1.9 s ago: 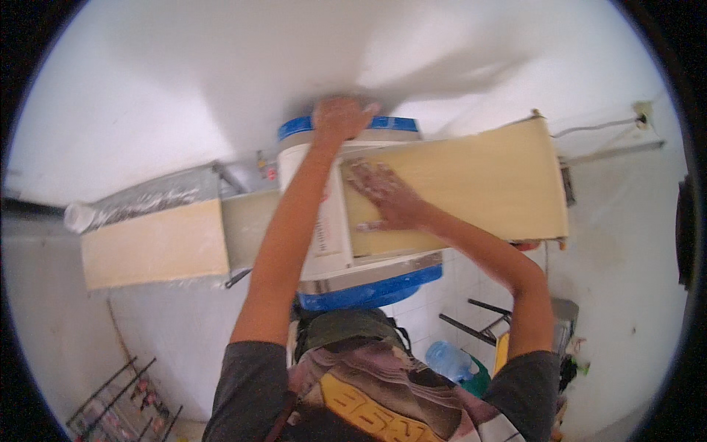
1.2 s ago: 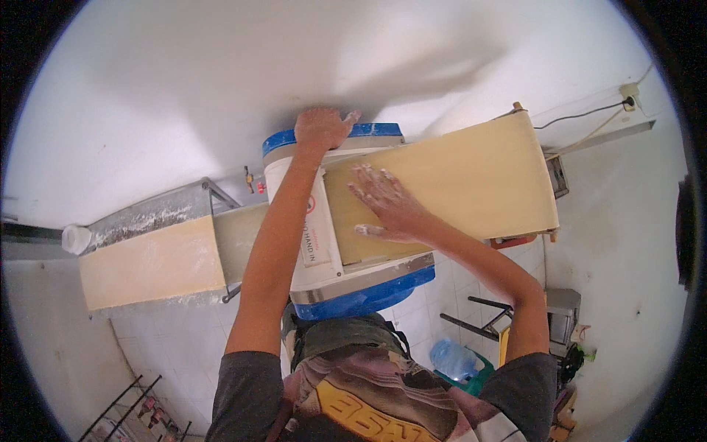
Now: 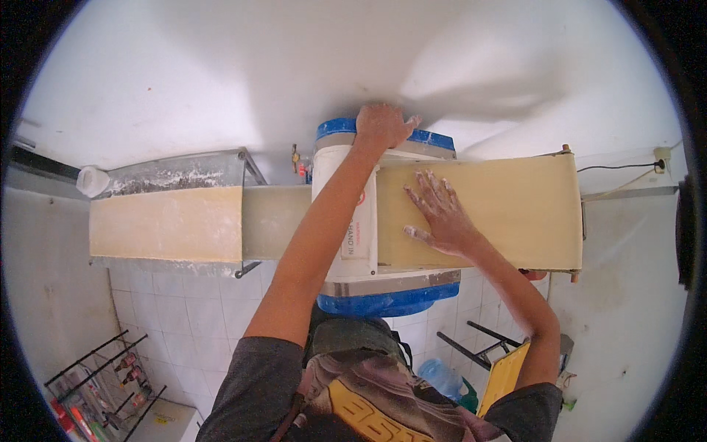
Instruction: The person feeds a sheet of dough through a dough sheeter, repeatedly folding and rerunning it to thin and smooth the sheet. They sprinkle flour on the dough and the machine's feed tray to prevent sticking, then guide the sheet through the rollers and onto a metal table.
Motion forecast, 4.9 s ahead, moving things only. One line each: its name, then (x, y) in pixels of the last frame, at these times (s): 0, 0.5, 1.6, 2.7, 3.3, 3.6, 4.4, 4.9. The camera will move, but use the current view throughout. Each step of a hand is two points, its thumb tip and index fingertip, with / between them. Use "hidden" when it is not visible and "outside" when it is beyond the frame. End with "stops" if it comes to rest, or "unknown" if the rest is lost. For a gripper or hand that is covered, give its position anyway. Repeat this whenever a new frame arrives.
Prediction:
long thin dough sheet: (486, 212) (488, 213) (515, 200) (325, 217) (328, 220) (329, 223) (298, 216) (298, 212)
left hand: (422, 119)/(394, 120) (421, 119)/(392, 125) (433, 110)/(424, 99) (211, 176)/(232, 179) (316, 223)/(321, 213) (333, 213)/(345, 205) (296, 202)/(302, 194) (289, 224)/(290, 233)
right hand: (408, 231)/(409, 188) (411, 231)/(410, 188) (420, 232)/(413, 192) (269, 259)/(282, 245) (309, 251)/(323, 251) (318, 234)/(338, 229) (318, 233)/(329, 233) (300, 241)/(308, 238)

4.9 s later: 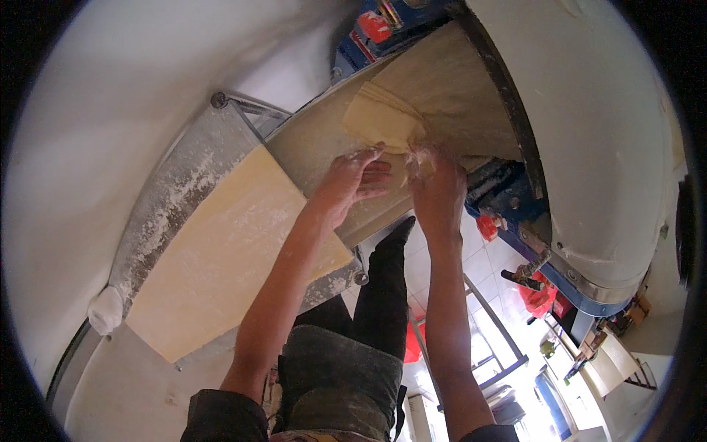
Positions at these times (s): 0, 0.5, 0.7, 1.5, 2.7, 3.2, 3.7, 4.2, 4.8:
long thin dough sheet: (395, 119) (388, 164) (381, 231) (259, 434) (197, 297) (186, 307) (177, 317) (187, 302) (367, 108)
left hand: (380, 146)/(384, 157) (346, 172)/(369, 158) (298, 233)/(343, 196) (170, 347)/(159, 299) (159, 299)/(161, 294) (152, 306)/(148, 302) (154, 302)/(149, 298) (147, 315)/(144, 308) (227, 379)/(227, 370)
right hand: (412, 161)/(420, 150) (376, 264)/(388, 235) (417, 259)/(354, 224) (324, 434)/(319, 408) (201, 340)/(200, 332) (192, 349)/(189, 340) (191, 346)/(189, 336) (176, 354)/(173, 342) (263, 396)/(262, 391)

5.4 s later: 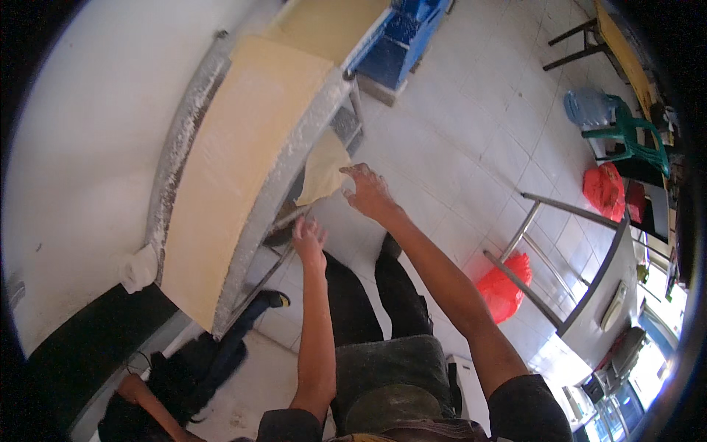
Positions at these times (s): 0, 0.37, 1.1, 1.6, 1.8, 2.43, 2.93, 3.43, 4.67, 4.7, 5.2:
long thin dough sheet: (320, 28) (320, 28) (335, 34) (333, 45) (332, 45) (307, 42) (278, 94) (274, 116) (242, 152) (244, 156) (250, 129)
left hand: (310, 222)/(307, 215) (321, 212)/(328, 208) (278, 78)/(260, 93) (270, 84)/(266, 101) (268, 81)/(265, 97) (233, 97)/(235, 107) (217, 197)/(221, 206) (209, 235)/(211, 245) (196, 216)/(190, 219) (197, 212)/(192, 215) (192, 206)/(192, 201)
right hand: (344, 190)/(345, 174) (422, 224)/(425, 209) outside outside outside outside outside unknown

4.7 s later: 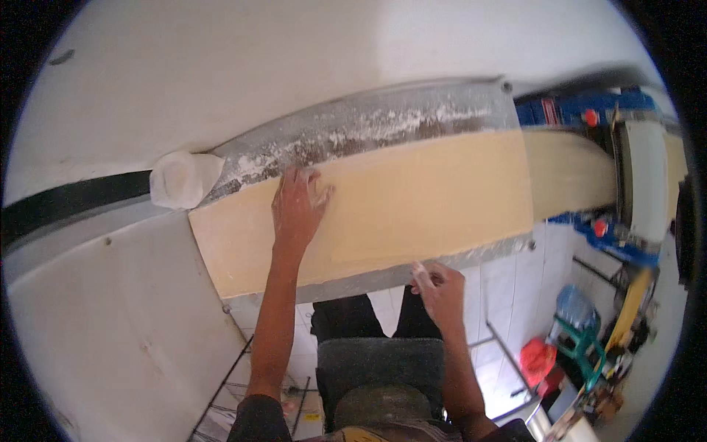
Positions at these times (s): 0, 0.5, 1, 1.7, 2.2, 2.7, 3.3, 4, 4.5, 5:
long thin dough sheet: (425, 201) (453, 191) (436, 196) (417, 200) (420, 199) (418, 201) (421, 202) (447, 193) stops
left hand: (323, 187)/(315, 182) (335, 186)/(337, 179) (288, 185)/(293, 178) (252, 197)/(260, 187) (277, 209)/(281, 199) (270, 196)/(278, 184) (282, 206)/(285, 200) (266, 205)/(263, 198) stops
right hand: (417, 261)/(416, 276) (391, 242)/(393, 247) (340, 268)/(344, 259) (283, 277)/(283, 260) (299, 276)/(304, 258) (284, 279)/(285, 262) (596, 195)/(598, 191) (612, 187)/(614, 177) (607, 186)/(608, 176) (608, 170)/(613, 173)

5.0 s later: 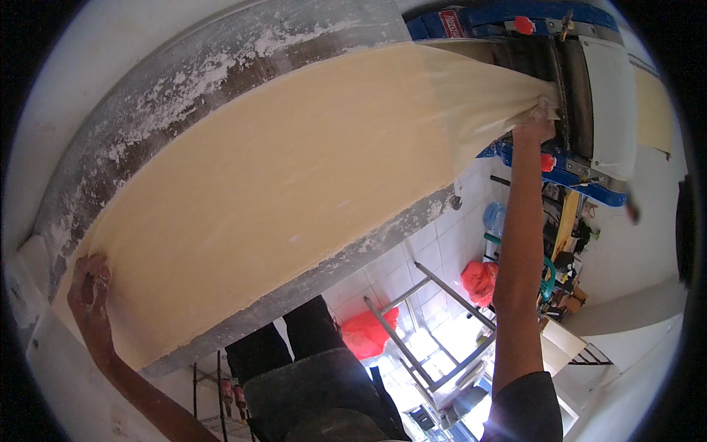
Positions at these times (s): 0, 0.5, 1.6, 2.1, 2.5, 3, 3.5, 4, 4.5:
long thin dough sheet: (304, 171) (301, 169) (218, 214) (217, 231) (193, 234) (185, 241) (175, 246) (211, 205) (252, 164)
left hand: (104, 270)/(101, 260) (106, 279)/(102, 260) (113, 234)/(111, 226) (115, 257)/(115, 243) (92, 281)/(91, 268) (76, 307)/(74, 297) (71, 311)/(69, 302) (65, 315)/(57, 309) (266, 257)/(255, 236)
right hand: (542, 92)/(545, 95) (541, 92)/(539, 89) (188, 332)/(190, 321) (199, 338)/(195, 317) (164, 360)/(164, 343) (135, 377)/(131, 360) (137, 386)/(128, 365) (178, 370)/(172, 352) (407, 120)/(403, 118)

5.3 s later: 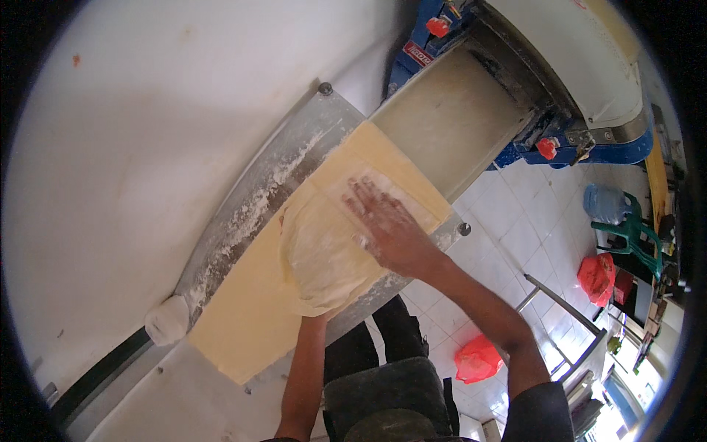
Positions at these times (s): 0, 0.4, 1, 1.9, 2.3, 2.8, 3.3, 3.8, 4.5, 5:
long thin dough sheet: (304, 260) (304, 258) (309, 248) (335, 251) (349, 230) (361, 221) (331, 241) (309, 272) (251, 321) (245, 330)
left hand: (329, 252)/(312, 228) (329, 256)/(314, 232) (367, 247)/(368, 222) (357, 195)/(358, 186) (381, 124)/(379, 111) (401, 110)/(400, 99) (244, 287)/(231, 277) (212, 370)/(207, 367) (199, 327)/(190, 323) (197, 328)/(194, 324)
right hand: (357, 241)/(347, 203) (387, 196)/(387, 149) (381, 259)/(377, 228) (413, 193)/(425, 181) (420, 171)/(430, 165) (458, 175)/(462, 158) (460, 179)/(458, 170) (467, 171)/(464, 156) (255, 376)/(253, 371) (243, 372)/(244, 368)

